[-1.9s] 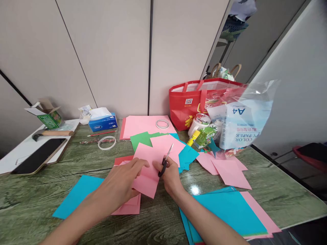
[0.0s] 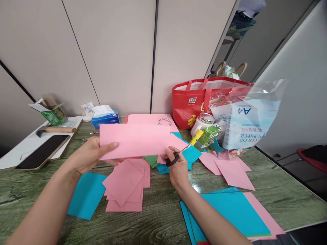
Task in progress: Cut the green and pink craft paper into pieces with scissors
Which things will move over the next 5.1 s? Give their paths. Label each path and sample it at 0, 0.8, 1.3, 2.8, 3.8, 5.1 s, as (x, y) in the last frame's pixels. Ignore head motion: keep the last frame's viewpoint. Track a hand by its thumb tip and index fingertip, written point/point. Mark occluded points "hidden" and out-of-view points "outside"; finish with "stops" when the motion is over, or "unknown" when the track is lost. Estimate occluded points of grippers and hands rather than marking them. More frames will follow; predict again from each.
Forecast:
black-handled scissors: (177, 156) (155, 172) (155, 173) (155, 171) stops
long pink paper strip: (136, 141) (146, 141) (146, 142) (145, 140) (149, 143) (149, 146)
left hand: (121, 145)/(125, 141) (135, 150)/(137, 148) (134, 151)/(138, 146) (135, 151)/(136, 150) (138, 155)/(139, 153) (138, 156)/(140, 154)
right hand: (169, 149)/(170, 148) (145, 176)/(142, 163) (145, 177)/(142, 165) (145, 174)/(144, 170) (145, 175)/(146, 168) (145, 174)/(150, 171)

